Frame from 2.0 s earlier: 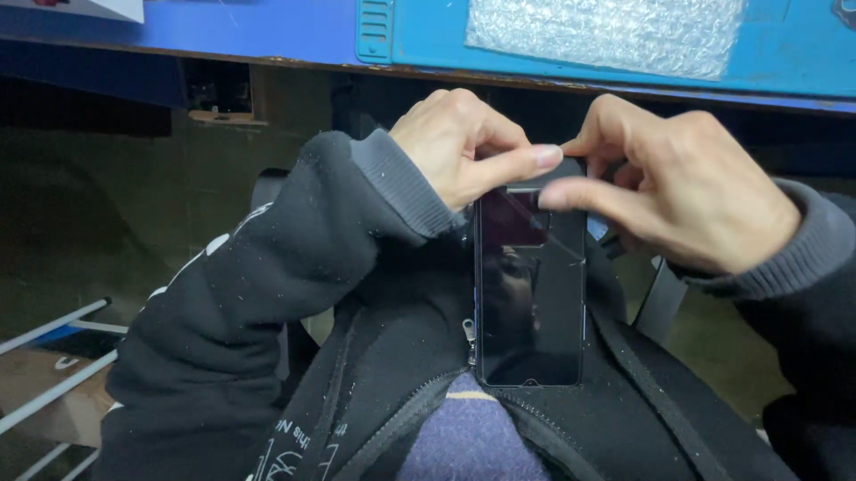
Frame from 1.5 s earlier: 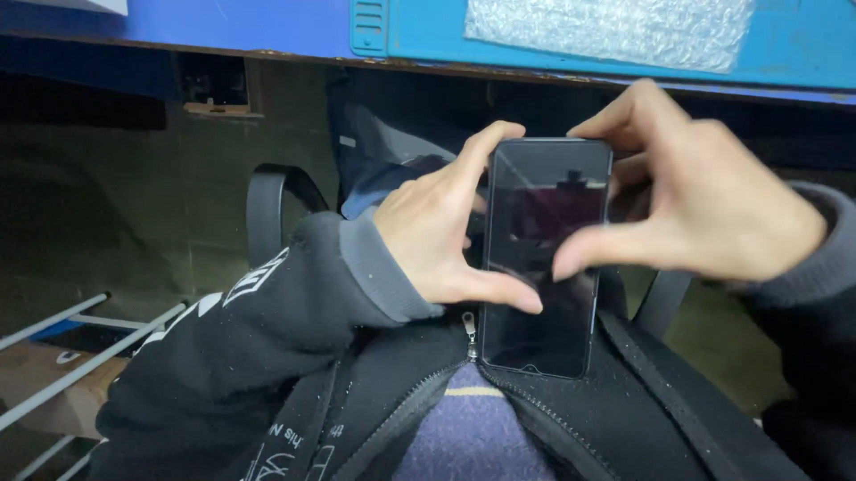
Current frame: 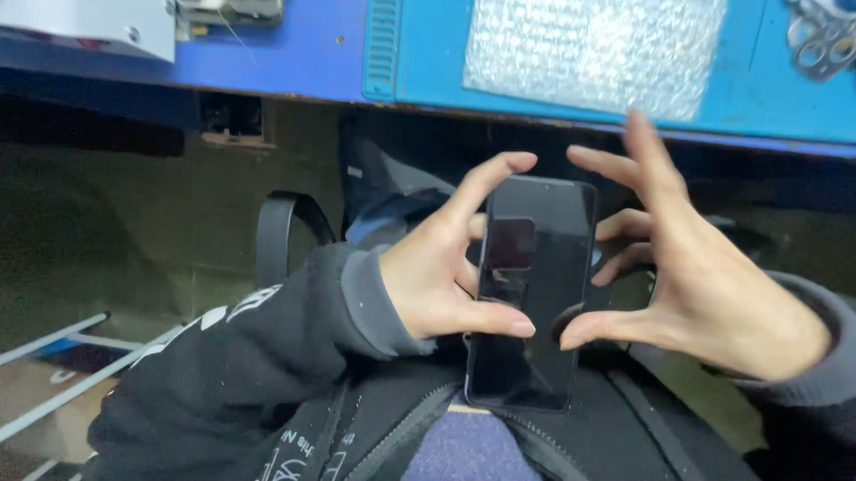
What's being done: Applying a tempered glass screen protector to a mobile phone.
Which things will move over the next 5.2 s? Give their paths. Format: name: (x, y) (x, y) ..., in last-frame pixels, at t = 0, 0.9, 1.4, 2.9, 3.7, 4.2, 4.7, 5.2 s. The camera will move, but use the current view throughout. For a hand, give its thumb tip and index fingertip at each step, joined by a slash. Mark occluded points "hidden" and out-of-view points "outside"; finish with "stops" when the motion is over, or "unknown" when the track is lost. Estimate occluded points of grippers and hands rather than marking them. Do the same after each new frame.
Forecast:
black smartphone with glass screen protector: (531, 293) (521, 313) (518, 308) (511, 309) (512, 309) (511, 306) (510, 306) (502, 308)
left hand: (522, 326)/(530, 157) (495, 213)/(506, 194) (505, 299)/(491, 204) (497, 343)/(497, 199) (505, 201)/(476, 206) (530, 312)/(482, 208) (514, 187)/(494, 202) (494, 344)/(481, 194)
right hand: (575, 344)/(634, 117) (553, 241)/(560, 196) (544, 288)/(564, 198) (526, 300)/(549, 198) (540, 211)/(557, 195) (540, 349)/(545, 182) (543, 209)/(559, 197) (538, 360)/(536, 193)

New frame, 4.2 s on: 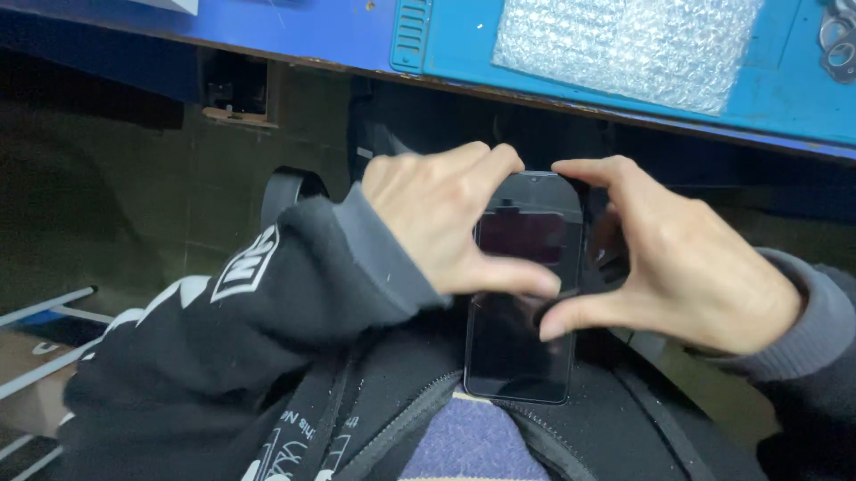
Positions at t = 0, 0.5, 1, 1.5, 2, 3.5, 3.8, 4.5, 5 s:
black smartphone with glass screen protector: (524, 286) (524, 285) (517, 287) (523, 287) (517, 283) (535, 279) (544, 285) (539, 286) (537, 289)
left hand: (547, 291)/(501, 183) (540, 160)/(513, 178) (507, 322)/(502, 168) (495, 168)/(513, 176) (481, 387)/(492, 159) (517, 199)/(546, 172) (528, 291)/(537, 171) (525, 255)/(521, 189) (552, 231)/(499, 190)
right hand: (551, 332)/(565, 161) (566, 187)/(582, 175) (549, 341)/(557, 171) (570, 181)/(574, 173) (555, 379)/(554, 162) (575, 346)/(616, 133) (572, 307)/(568, 172) (557, 295)/(567, 175) (569, 266)/(587, 182)

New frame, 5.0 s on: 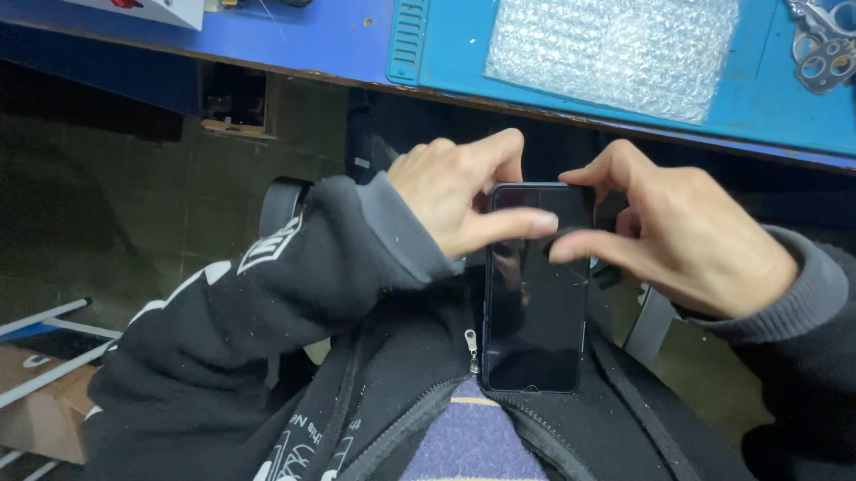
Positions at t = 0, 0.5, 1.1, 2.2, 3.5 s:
left hand: (550, 230)/(498, 190) (529, 296)/(521, 188) (525, 169)/(533, 173) (451, 182)/(460, 172) outside
right hand: (567, 265)/(584, 183) (559, 310)/(573, 177) (587, 186)/(593, 187) outside/(850, 187) outside

